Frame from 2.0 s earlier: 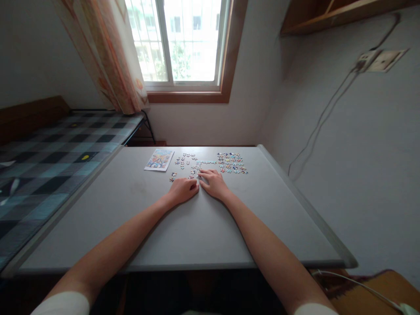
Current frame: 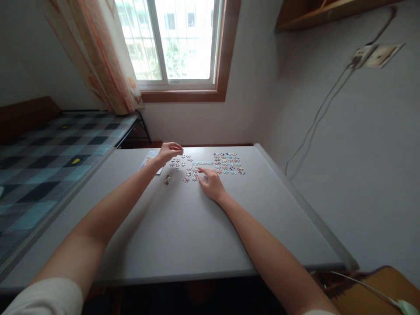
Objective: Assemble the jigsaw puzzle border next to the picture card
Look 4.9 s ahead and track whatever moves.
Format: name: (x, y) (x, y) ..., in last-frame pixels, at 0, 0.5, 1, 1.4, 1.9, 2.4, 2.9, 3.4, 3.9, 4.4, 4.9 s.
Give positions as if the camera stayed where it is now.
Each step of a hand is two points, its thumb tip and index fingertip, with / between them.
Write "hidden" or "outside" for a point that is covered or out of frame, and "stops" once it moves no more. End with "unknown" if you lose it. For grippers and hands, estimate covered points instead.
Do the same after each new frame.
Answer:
small jigsaw puzzle piece: (182, 152) (193, 176) (192, 177) (193, 177) (192, 178) (193, 175) (193, 176) (193, 175) (193, 177) (196, 178) (195, 181)
left hand: (185, 153)/(183, 152) (195, 179)/(193, 176) (191, 181)/(192, 177) (192, 182)/(194, 175) (192, 181)/(189, 177) (191, 180)/(191, 173) (190, 180)/(191, 175) (190, 180)/(191, 175) (191, 180)/(191, 176) (190, 184)/(190, 182) (191, 186)/(193, 182)
right hand: (200, 177)/(196, 168) (196, 176)/(193, 175) (196, 177)/(195, 176) (195, 177)/(194, 176) (194, 179)/(193, 177) (198, 176)/(195, 175) (197, 176)/(194, 175) (196, 177)/(195, 177) (196, 178)/(195, 179) (201, 177)/(199, 178) (199, 180)/(197, 182)

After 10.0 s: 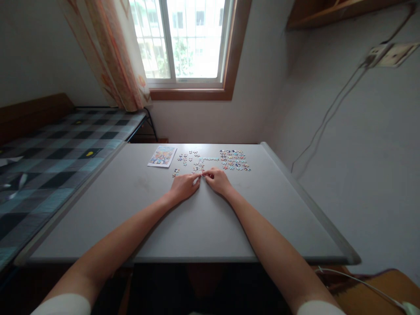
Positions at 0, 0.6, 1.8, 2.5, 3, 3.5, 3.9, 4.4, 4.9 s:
small jigsaw puzzle piece: (179, 159) (179, 159) (179, 159) (179, 159) (181, 159) (184, 157) (206, 168) (203, 169) (201, 169)
left hand: (199, 180)/(201, 175) (199, 181)/(201, 176) (199, 181)/(200, 177) (178, 160)/(179, 156) (179, 160)/(180, 159) (184, 160)/(183, 158) (206, 170)/(204, 169) (204, 171)/(200, 169) (202, 171)/(198, 170)
right hand: (206, 176)/(202, 175) (206, 176)/(201, 175) (207, 176)/(202, 175) (212, 170)/(207, 167) (211, 170)/(206, 169) (210, 172)/(205, 171) (208, 170)/(204, 171) (205, 172)/(202, 171) (203, 173)/(202, 170)

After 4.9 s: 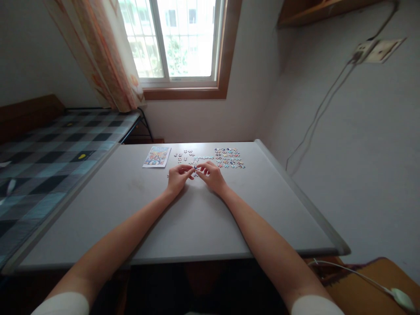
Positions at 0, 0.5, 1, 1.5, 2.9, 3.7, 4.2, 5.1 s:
small jigsaw puzzle piece: (195, 168) (197, 172) (196, 177) stops
left hand: (196, 170)/(193, 169) (191, 172)/(190, 170) (195, 180)/(194, 176) (195, 180)/(195, 176) (194, 180)/(195, 180) (194, 179)/(195, 178) stops
right hand: (198, 172)/(196, 169) (199, 174)/(198, 172) (198, 178)/(197, 177) (199, 179)/(198, 178) (200, 178)/(197, 178) (199, 178)/(196, 178) (203, 174)/(197, 171) (202, 175)/(197, 173)

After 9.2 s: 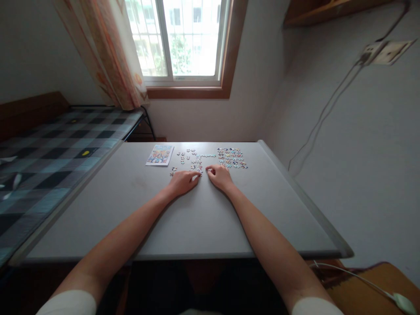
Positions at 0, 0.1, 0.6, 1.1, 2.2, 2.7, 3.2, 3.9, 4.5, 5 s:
small jigsaw puzzle piece: (178, 155) (178, 155) (178, 155) (178, 155) (178, 155) (179, 154) (196, 158) (198, 168) stops
left hand: (197, 178)/(201, 175) (198, 178)/(201, 175) (198, 178)/(200, 176) (200, 179)/(200, 176) (176, 156)/(176, 151) (179, 155)/(177, 153) (196, 161)/(195, 158) (200, 174)/(199, 169) (199, 174)/(199, 169) (197, 172)/(197, 169)
right hand: (209, 172)/(206, 170) (209, 172)/(205, 170) (209, 172)/(205, 170) (209, 172)/(205, 170) (209, 172)/(205, 171) (209, 172)/(205, 171) (206, 167)/(203, 167) (200, 170)/(200, 173) stops

